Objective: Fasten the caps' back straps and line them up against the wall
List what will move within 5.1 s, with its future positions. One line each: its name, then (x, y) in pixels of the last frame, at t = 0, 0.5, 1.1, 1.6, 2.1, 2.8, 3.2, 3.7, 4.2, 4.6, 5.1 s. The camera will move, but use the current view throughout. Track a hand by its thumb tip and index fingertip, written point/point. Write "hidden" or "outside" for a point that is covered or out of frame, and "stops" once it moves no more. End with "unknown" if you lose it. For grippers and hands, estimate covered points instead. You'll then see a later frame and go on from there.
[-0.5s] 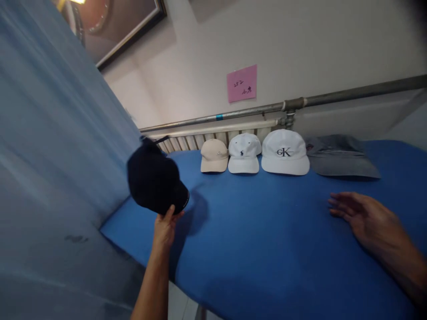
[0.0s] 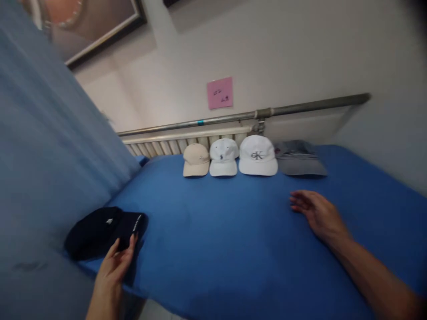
dark navy baseball cap: (105, 232) (109, 229) (109, 229) (109, 229) (109, 229) (101, 235) (112, 228) (151, 229) stops
beige baseball cap: (196, 160) (196, 160) (197, 160) (234, 163) (257, 189) (256, 199) (259, 200) (269, 177) (255, 218) (263, 212) (268, 207)
left hand: (126, 240)/(132, 234) (188, 197)/(191, 195) (189, 169)/(191, 169) (210, 191)/(208, 186) (216, 212)/(214, 208) (131, 244)/(134, 226) (129, 250)/(132, 233) (206, 205)/(201, 197) (227, 215)/(234, 203) (242, 207)/(243, 210) (266, 218)/(262, 223)
right hand: (303, 191)/(300, 193) (295, 192)/(293, 195) (283, 193)/(284, 192) (268, 208)/(264, 198) (261, 215)/(270, 215) (259, 217)/(266, 218) (261, 217)/(269, 218) (280, 213)/(278, 218) (285, 210)/(277, 209) (320, 191)/(314, 183) (277, 214)/(273, 213)

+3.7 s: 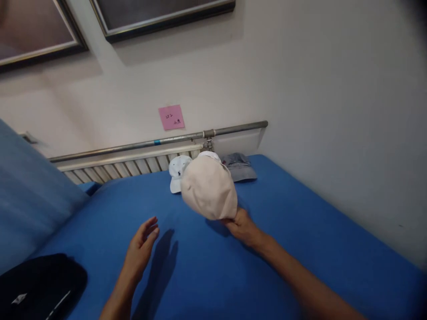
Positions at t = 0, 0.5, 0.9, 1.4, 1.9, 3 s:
beige baseball cap: (209, 188) (203, 226) (208, 218) (211, 213) (208, 218) (207, 219)
left hand: (158, 226)/(155, 218) (177, 230)/(183, 217) (191, 219)/(193, 221) (210, 224)/(208, 229) (206, 230)/(205, 234) (205, 227)/(208, 225)
right hand: (219, 217)/(217, 221) (225, 212)/(219, 213) (241, 192)/(237, 187) (216, 218)/(213, 218) (217, 220)/(211, 220) (216, 225)/(203, 219)

